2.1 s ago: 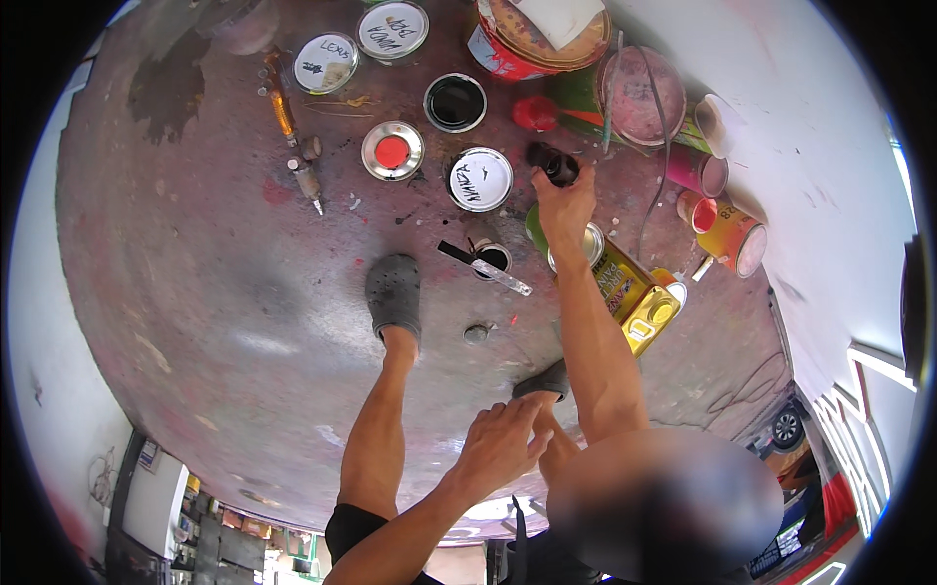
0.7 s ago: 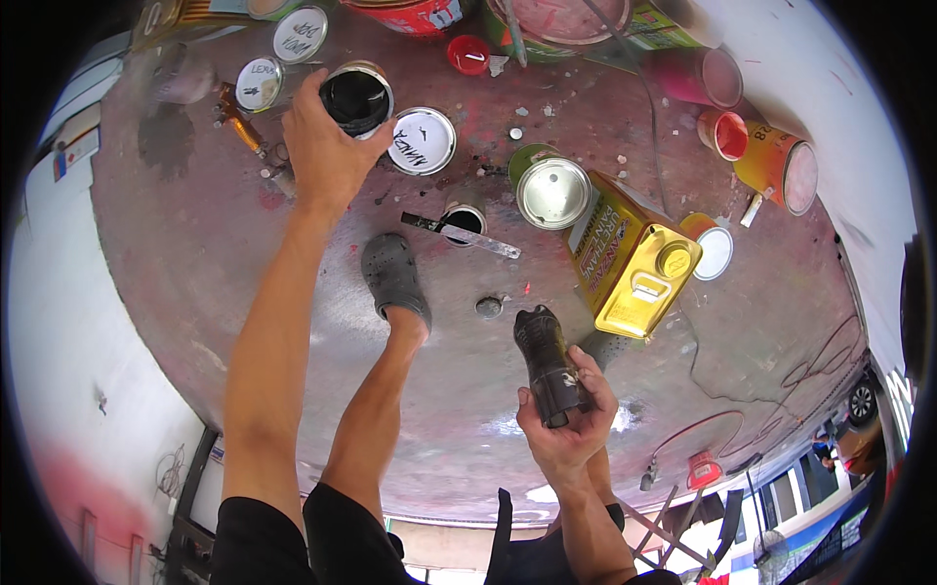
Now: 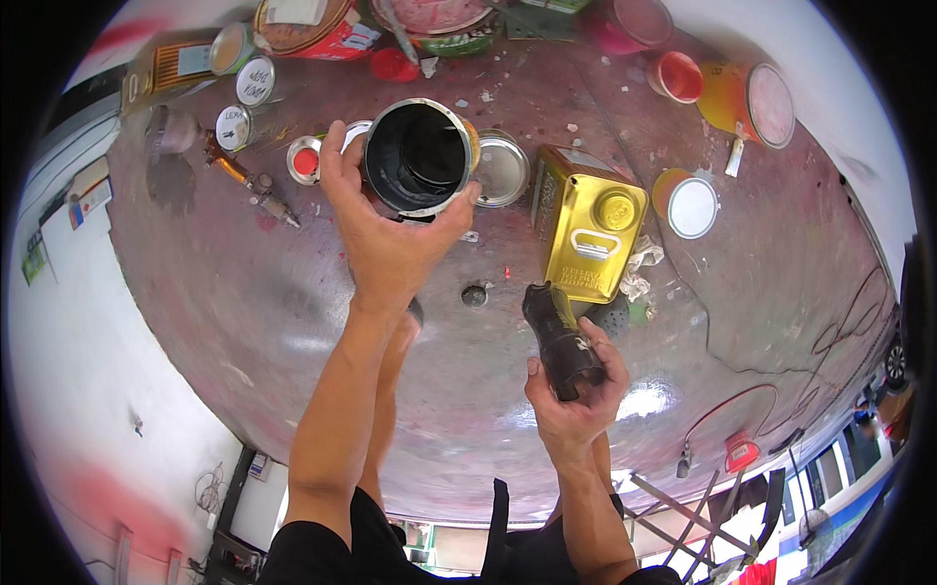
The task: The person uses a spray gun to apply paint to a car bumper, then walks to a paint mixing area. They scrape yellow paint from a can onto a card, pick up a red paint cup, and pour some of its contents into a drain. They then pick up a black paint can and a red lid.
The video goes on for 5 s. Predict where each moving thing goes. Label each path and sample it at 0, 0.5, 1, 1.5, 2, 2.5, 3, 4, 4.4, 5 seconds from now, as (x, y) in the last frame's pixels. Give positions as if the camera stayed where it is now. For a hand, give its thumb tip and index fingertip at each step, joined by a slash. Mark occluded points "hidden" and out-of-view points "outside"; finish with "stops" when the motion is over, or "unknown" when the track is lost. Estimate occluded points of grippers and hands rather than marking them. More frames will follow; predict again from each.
black cut plastic bottle: (564, 342) (604, 354) (638, 359) (654, 358) (659, 357) (658, 356) (663, 349) (674, 334) (695, 338) (696, 334)
open can of black paint: (419, 158) (542, 200) (585, 167) (649, 199) (685, 193) (682, 191) (645, 171) (571, 2) (671, 22) hidden
left hand: (476, 194)/(342, 125) (556, 237)/(508, 158) (590, 206)/(533, 95) (635, 237)/(622, 129) (651, 228)/(673, 131) (661, 232)/(659, 128) (647, 220)/(586, 101) (609, 32)/outside (686, 39)/outside (655, 131)/(595, 48)
right hand: (527, 368)/(595, 341) (566, 373)/(641, 355) (600, 374)/(673, 363) (618, 370)/(687, 362) (624, 372)/(688, 361) (622, 370)/(687, 359) (626, 364)/(692, 354) (644, 346)/(702, 341) (669, 347)/(719, 346) (669, 338)/(718, 328)

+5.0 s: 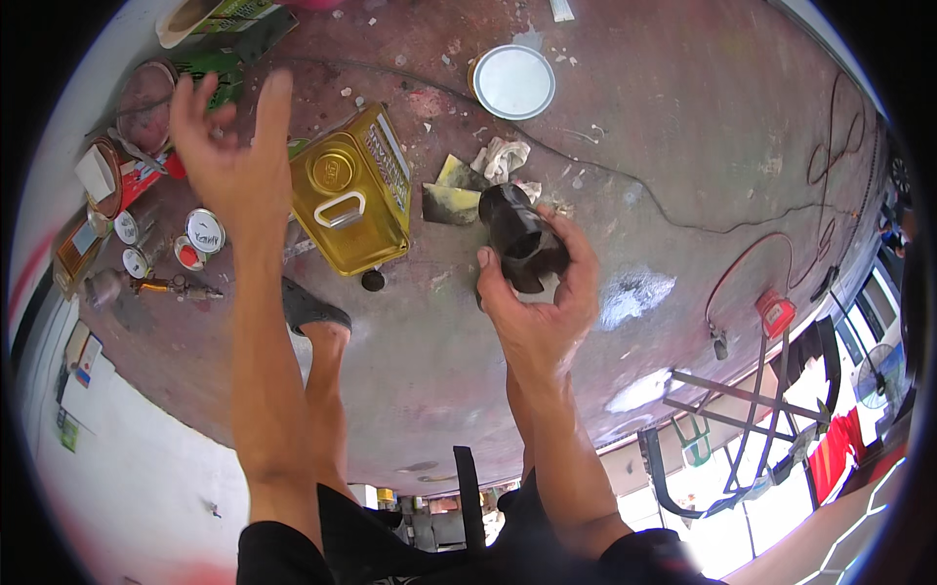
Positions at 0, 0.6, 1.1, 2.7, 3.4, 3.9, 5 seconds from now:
black cut plastic bottle: (523, 237) (511, 227) (505, 216) (218, 376) (207, 379) (230, 373) (213, 510)
red plastic paint cup: (174, 165) (174, 165) (174, 165) (174, 165) (176, 187) (189, 217) outside
left hand: (286, 85)/(198, 85) (445, 392)/(429, 367) (456, 397)/(441, 368) (225, 353)/(191, 352) (213, 355)/(183, 350) (232, 351)/(204, 345) (232, 511)/(182, 482)
right hand: (487, 259)/(554, 214) (476, 242)/(544, 198) (479, 235)/(545, 194) (197, 210)/(211, 155) (182, 204)/(183, 164) (195, 235)/(193, 185) outside

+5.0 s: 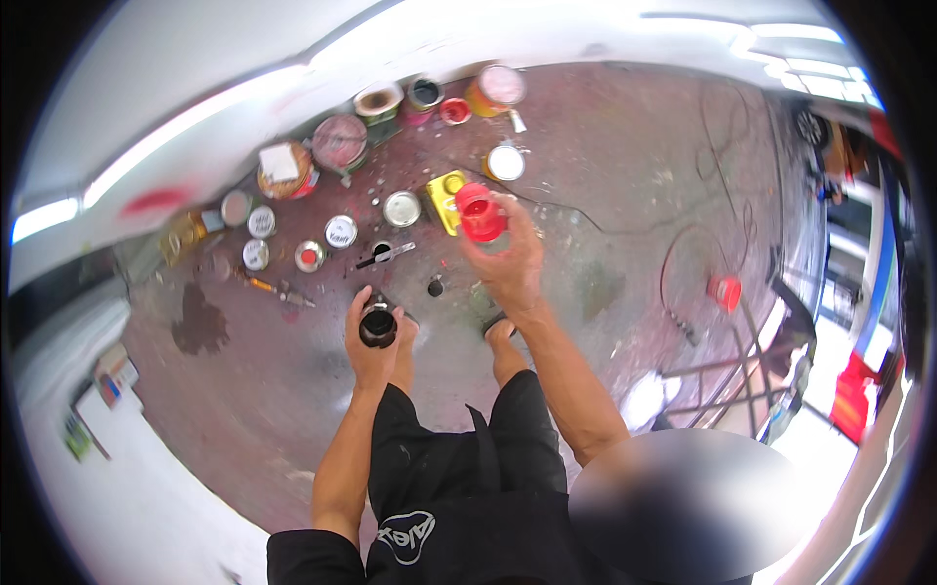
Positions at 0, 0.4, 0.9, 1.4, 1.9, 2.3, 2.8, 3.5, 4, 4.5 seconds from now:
black cut plastic bottle: (378, 325) (433, 405) (537, 508) (525, 511) (535, 516) (473, 514) (326, 473) (296, 445) (295, 416) (287, 391)
red plastic paint cup: (480, 214) (646, 431) (611, 545) (585, 576) outside (546, 569) (445, 501) (249, 203) (237, 228) (242, 226)
left hand: (401, 314)/(369, 290) (465, 403)/(449, 370) (547, 510)/(556, 491) (529, 518)/(543, 497) (535, 522)/(554, 506) (477, 518)/(482, 501) (345, 469)/(314, 449) (307, 428)/(286, 425) (308, 398)/(286, 399) (301, 374)/(277, 378)
right hand: (465, 233)/(496, 197) (583, 395)/(618, 376) (573, 508)/(592, 500) (545, 534)/(564, 530) (519, 545)/(530, 544) (510, 517)/(529, 506) (455, 409)/(480, 383) (294, 205)/(305, 179) (291, 227)/(298, 208) (281, 216)/(292, 197)

